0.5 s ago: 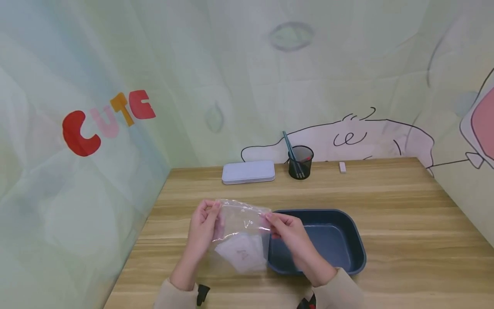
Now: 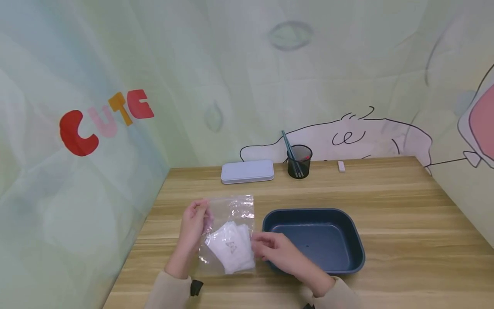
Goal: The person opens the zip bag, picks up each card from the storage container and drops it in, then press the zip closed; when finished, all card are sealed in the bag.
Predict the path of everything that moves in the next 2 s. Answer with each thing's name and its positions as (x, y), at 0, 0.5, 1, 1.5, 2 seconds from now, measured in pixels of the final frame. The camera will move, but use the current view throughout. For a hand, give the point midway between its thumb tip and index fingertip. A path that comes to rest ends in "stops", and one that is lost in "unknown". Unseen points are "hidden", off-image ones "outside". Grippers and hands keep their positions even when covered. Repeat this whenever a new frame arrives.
clear zip bag with white cards inside: (228, 236) (225, 235) (227, 240) (228, 248) (228, 247)
left hand: (200, 202) (196, 200) (202, 207) (204, 216) (204, 216)
right hand: (242, 238) (238, 252) (238, 260) (239, 263) (243, 265)

